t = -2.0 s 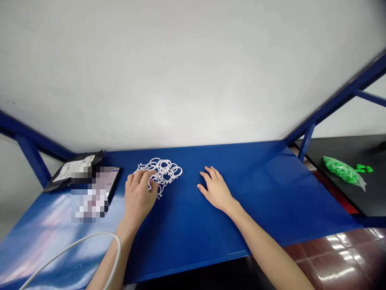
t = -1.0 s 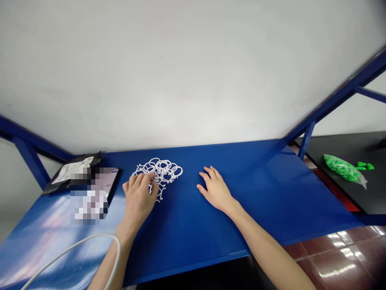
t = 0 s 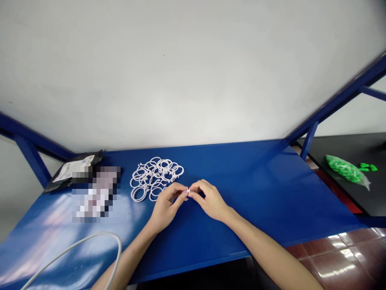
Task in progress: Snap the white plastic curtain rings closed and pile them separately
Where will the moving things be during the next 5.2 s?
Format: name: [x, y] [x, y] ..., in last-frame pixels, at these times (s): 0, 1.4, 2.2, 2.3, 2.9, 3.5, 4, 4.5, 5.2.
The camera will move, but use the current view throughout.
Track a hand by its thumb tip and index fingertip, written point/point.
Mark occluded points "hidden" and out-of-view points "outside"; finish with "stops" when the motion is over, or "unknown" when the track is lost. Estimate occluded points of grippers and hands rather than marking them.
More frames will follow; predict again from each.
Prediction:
white plastic curtain ring: [188, 193] [229, 168] stops
white plastic curtain ring: hidden hidden hidden hidden [153, 179] [192, 190] [190, 193] [188, 195] [226, 166]
left hand: [187, 192]/[188, 192] [158, 171]/[165, 166] [168, 178]/[169, 175] [169, 178]/[167, 178] [160, 176]/[160, 175] [191, 194]/[188, 195] [190, 190]/[188, 189] [189, 196]/[188, 200] [164, 177]/[165, 176]
right hand: [189, 192]/[189, 193] [225, 165]/[228, 166] [194, 188]/[192, 181] [194, 188]/[192, 181] [194, 188]/[192, 184] [192, 191]/[190, 193] [192, 189]/[190, 192] [191, 195]/[189, 201] [220, 167]/[224, 166]

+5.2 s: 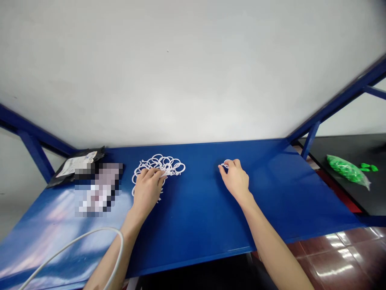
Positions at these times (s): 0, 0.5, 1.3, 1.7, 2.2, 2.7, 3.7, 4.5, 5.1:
white plastic curtain ring: hidden hidden [190, 190] [190, 191] [190, 191] [192, 186] [226, 163] stops
white plastic curtain ring: hidden hidden hidden hidden hidden hidden [176, 181] [191, 185] [187, 189]
left hand: [166, 174]/[167, 173] [165, 173]/[166, 171] [188, 188]/[188, 189] [189, 189]/[190, 191] [188, 193]/[190, 193] [187, 188]/[191, 186] [177, 184]/[177, 183] [186, 193]/[189, 188] [191, 193]/[187, 188]
right hand: [222, 165]/[226, 164] [198, 183]/[197, 178] [191, 192]/[192, 194] [192, 190]/[190, 194] [193, 191]/[190, 195] [193, 187]/[193, 188] [202, 177]/[201, 170] [192, 184]/[192, 188] [190, 191]/[185, 195]

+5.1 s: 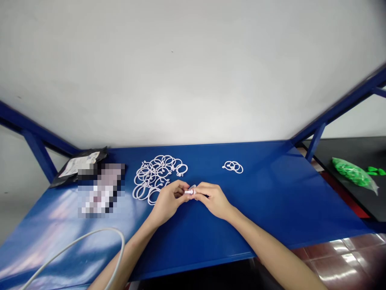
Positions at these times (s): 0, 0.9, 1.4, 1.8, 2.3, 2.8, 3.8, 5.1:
white plastic curtain ring: [190, 192] [197, 189] [194, 196] [192, 192] [191, 194] [205, 177] [224, 163] [224, 163]
white plastic curtain ring: [181, 189] [178, 181] [177, 182] [177, 182] [177, 182] [178, 181] [193, 188] [192, 197]
left hand: [193, 195]/[189, 190] [180, 187]/[183, 181] [192, 192]/[192, 189] [189, 190]/[189, 189] [190, 193]/[192, 196] [187, 187]/[187, 183] [187, 187]/[188, 187] [191, 197]/[191, 202]
right hand: [193, 194]/[188, 197] [199, 183]/[194, 189] [195, 193]/[189, 192] [195, 191]/[191, 190] [195, 195]/[190, 198] [203, 182]/[202, 183] [196, 188]/[198, 188] [194, 196]/[193, 202]

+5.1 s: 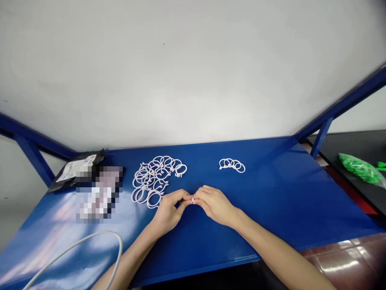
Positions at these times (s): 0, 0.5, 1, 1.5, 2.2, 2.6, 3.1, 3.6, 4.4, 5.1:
white plastic curtain ring: [192, 200] [217, 166] stops
white plastic curtain ring: hidden hidden hidden [176, 182] [194, 197] [195, 199] [210, 174] [213, 169] stops
white plastic curtain ring: hidden hidden hidden hidden hidden hidden hidden [173, 181] [191, 191] [192, 198]
white plastic curtain ring: [181, 169] [181, 169] [181, 169] [181, 169] [181, 169] [181, 169] [179, 171] [180, 176] stops
left hand: [191, 199]/[192, 204] [165, 176]/[164, 172] [165, 177]/[165, 178] [176, 184]/[177, 185] [192, 195]/[194, 195] [193, 200]/[196, 201] [181, 184]/[185, 174] [179, 185]/[183, 179] [187, 188]/[188, 184] [191, 193]/[192, 192]
right hand: [194, 199]/[194, 205] [215, 171]/[214, 171] [211, 174]/[210, 170] [196, 191]/[192, 179] [196, 193]/[193, 198] [196, 197]/[195, 204] [207, 177]/[207, 177] [207, 177]/[206, 171] [195, 191]/[196, 190] [195, 195]/[192, 197]

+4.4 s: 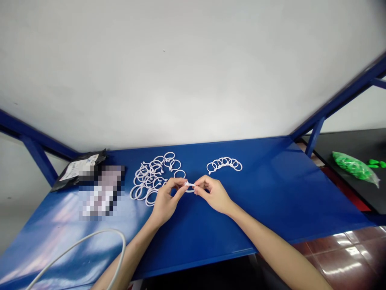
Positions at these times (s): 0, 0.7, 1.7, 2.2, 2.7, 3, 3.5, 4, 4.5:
white plastic curtain ring: [190, 188] [191, 194] [197, 183] [207, 177] [215, 171] stops
white plastic curtain ring: [180, 175] [180, 175] [180, 175] [183, 181] [189, 190] [191, 190] [190, 194] stops
left hand: [186, 185]/[187, 182] [189, 190]/[191, 189] [176, 186]/[185, 179] [182, 186]/[183, 188] [186, 190]/[188, 193] [188, 190]/[190, 190] [187, 193]/[190, 196] [182, 195]/[190, 200] [183, 195]/[190, 200]
right hand: [194, 188]/[195, 187] [194, 192]/[191, 194] [196, 186]/[195, 185] [206, 175]/[204, 172] [194, 191]/[192, 189] [193, 191]/[191, 191] [193, 194]/[190, 196] [192, 197]/[191, 199] [192, 197]/[191, 200]

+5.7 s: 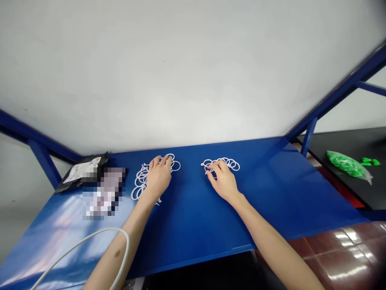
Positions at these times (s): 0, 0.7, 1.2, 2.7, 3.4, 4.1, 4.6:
white plastic curtain ring: [169, 158] [165, 168] [194, 186] [210, 168] [213, 166] stops
white plastic curtain ring: [175, 166] [175, 166] [175, 166] [177, 171] [196, 190] [195, 188] [192, 191]
left hand: [166, 167]/[174, 158] [167, 171]/[170, 169] [190, 188]/[190, 185] [172, 181]/[174, 175] [190, 192]/[190, 193] [190, 187]/[190, 186] [190, 189]/[190, 189]
right hand: [209, 171]/[207, 168] [201, 178]/[199, 177] [194, 188]/[191, 185] [209, 171]/[207, 169] [194, 190]/[190, 191] [193, 188]/[190, 188] [193, 189]/[190, 193]

